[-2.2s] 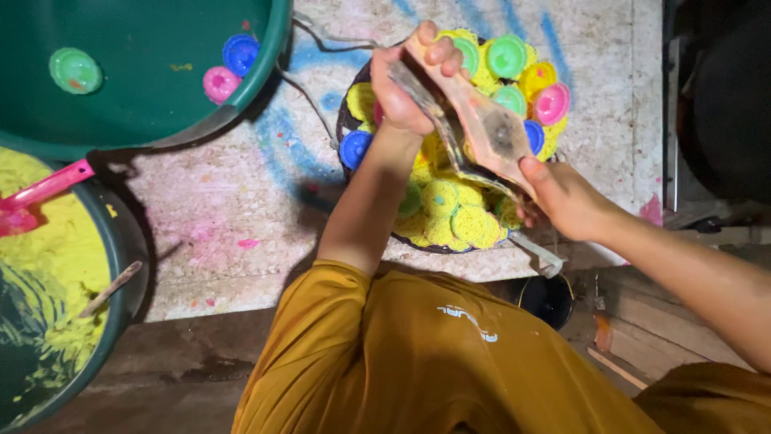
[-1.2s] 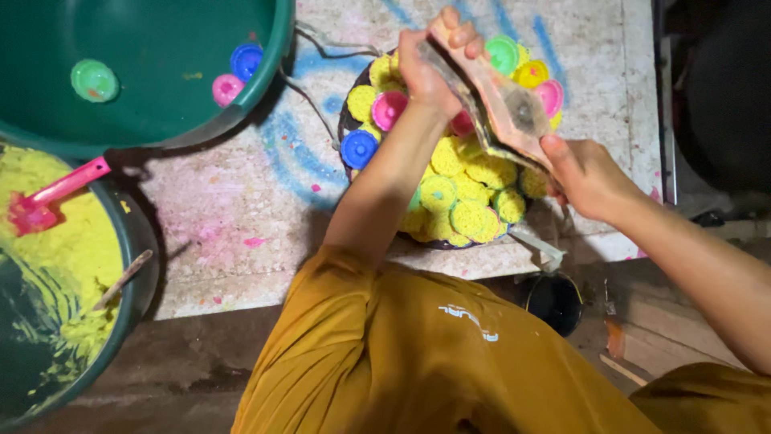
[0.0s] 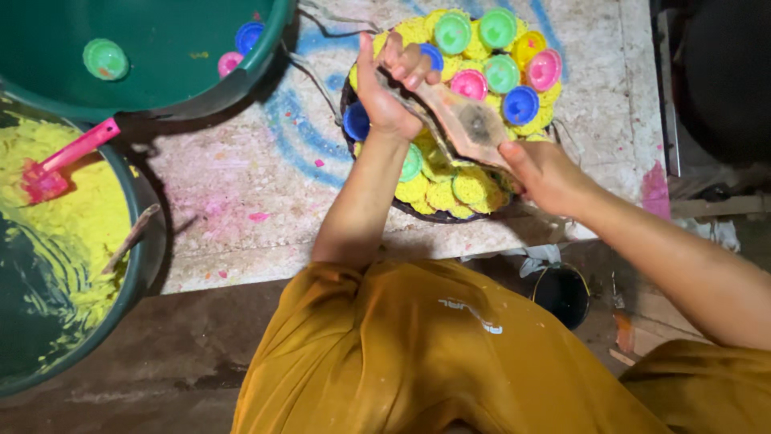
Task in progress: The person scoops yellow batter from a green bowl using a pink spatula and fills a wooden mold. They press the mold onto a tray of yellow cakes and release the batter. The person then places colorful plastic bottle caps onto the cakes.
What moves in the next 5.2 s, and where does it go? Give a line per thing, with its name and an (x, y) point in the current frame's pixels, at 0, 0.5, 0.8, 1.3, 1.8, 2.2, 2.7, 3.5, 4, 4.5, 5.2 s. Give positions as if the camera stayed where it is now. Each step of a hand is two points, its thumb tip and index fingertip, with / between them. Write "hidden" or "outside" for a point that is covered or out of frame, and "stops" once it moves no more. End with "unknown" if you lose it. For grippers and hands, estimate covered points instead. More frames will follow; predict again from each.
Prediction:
wooden dough press with brass nozzle: (464, 124) (469, 127) (466, 118) (532, 85) (495, 68) (500, 67) (515, 52) (578, 141) (584, 160) (595, 170) (595, 168)
left hand: (361, 38)/(387, 69) (366, 38)/(392, 67) (375, 41)/(426, 47) (428, 163)/(451, 111) outside outside/(439, 5) (448, 26)/(471, 57) (445, 112)/(453, 56) (445, 90)/(460, 72) (441, 112)/(450, 108) (441, 102)/(447, 95)
right hand: (507, 144)/(520, 182) (511, 140)/(528, 186) (523, 141)/(528, 180) (587, 115)/(559, 155) (532, 89)/(539, 120) (534, 88)/(540, 112) (561, 86)/(553, 122) (603, 198)/(553, 188) (599, 216)/(562, 202) (613, 227)/(568, 204) (612, 229)/(561, 212)

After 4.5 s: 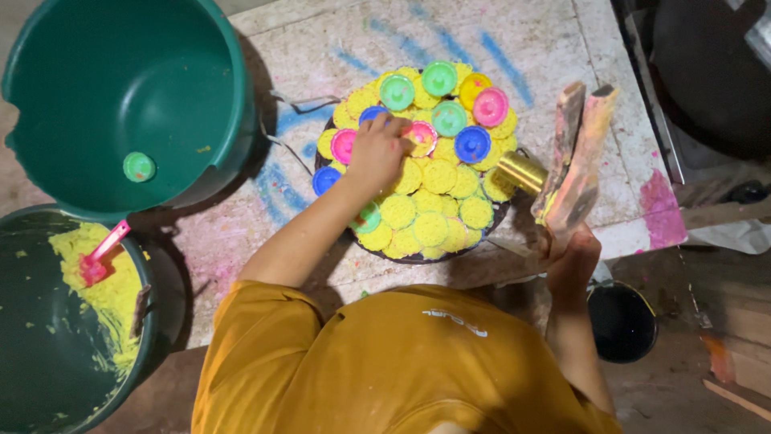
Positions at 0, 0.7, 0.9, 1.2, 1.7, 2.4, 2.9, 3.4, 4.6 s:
wooden dough press with brass nozzle: (566, 178) (562, 178) (563, 173) (562, 175) (447, 220) outside outside (40, 418) outside
wooden scooping stick: (140, 311) (140, 311) (140, 311) (140, 311) (140, 311) (140, 311) (140, 311) (122, 314) (144, 329)
left hand: (404, 153)/(413, 147) (404, 143)/(408, 136) (414, 121)/(417, 115) (412, 119)/(411, 121) (422, 245)/(449, 196) outside outside (72, 408)/(47, 412) outside
right hand: (592, 235)/(553, 216) (587, 238)/(544, 226) (588, 231)/(547, 221) (586, 237)/(547, 218) (490, 271)/(500, 239) outside/(248, 424) outside (127, 325)/(131, 318) (144, 360)/(146, 351)

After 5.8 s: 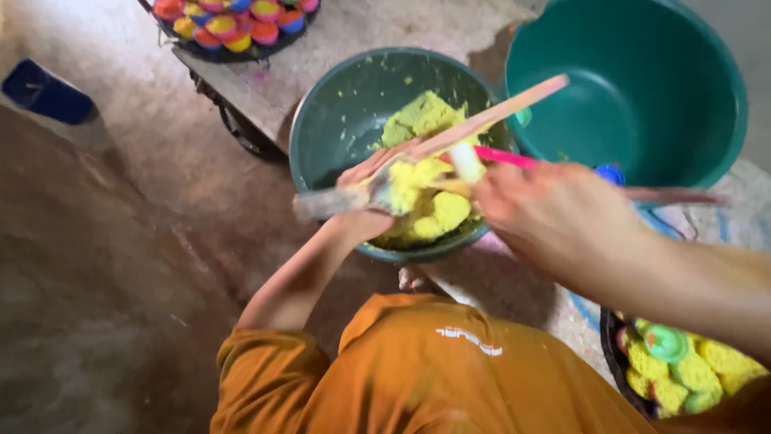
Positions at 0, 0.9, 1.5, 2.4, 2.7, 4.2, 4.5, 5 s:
wooden dough press with brass nozzle: (404, 175) (371, 108) (423, 151) (383, 161) (395, 168) (348, 152) (333, 132) (499, 217)
wooden scooping stick: (572, 192) (486, 180) (554, 159) (544, 204) (503, 207) (559, 90) (517, 113) (464, 175)
left hand: (413, 191)/(410, 151) (403, 118)/(387, 78) (422, 157)/(411, 109) (400, 173)/(398, 142) (410, 186)/(407, 137) (350, 187)/(361, 153) (344, 171)/(347, 136) (461, 260)/(480, 243)
right hand: (509, 213)/(498, 199) (485, 194)/(470, 176) (483, 172)/(480, 171) (492, 211)/(482, 199) (451, 202)/(450, 192) (540, 98)/(524, 69) (494, 118)/(480, 94) (627, 207)/(598, 127)

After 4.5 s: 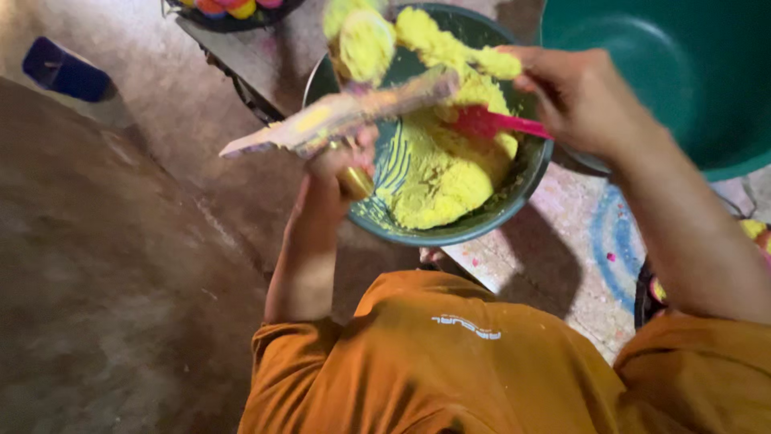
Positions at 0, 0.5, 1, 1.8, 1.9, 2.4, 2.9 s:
wooden dough press with brass nozzle: (340, 111) (523, 193) outside outside outside outside outside
wooden scooping stick: (542, 75) (483, 148) (445, 195) stops
left hand: (354, 153)/(354, 115) (483, 239)/(503, 220) outside outside outside outside outside
right hand: (515, 82)/(499, 57) (675, 175)/(637, 84) outside outside outside outside outside

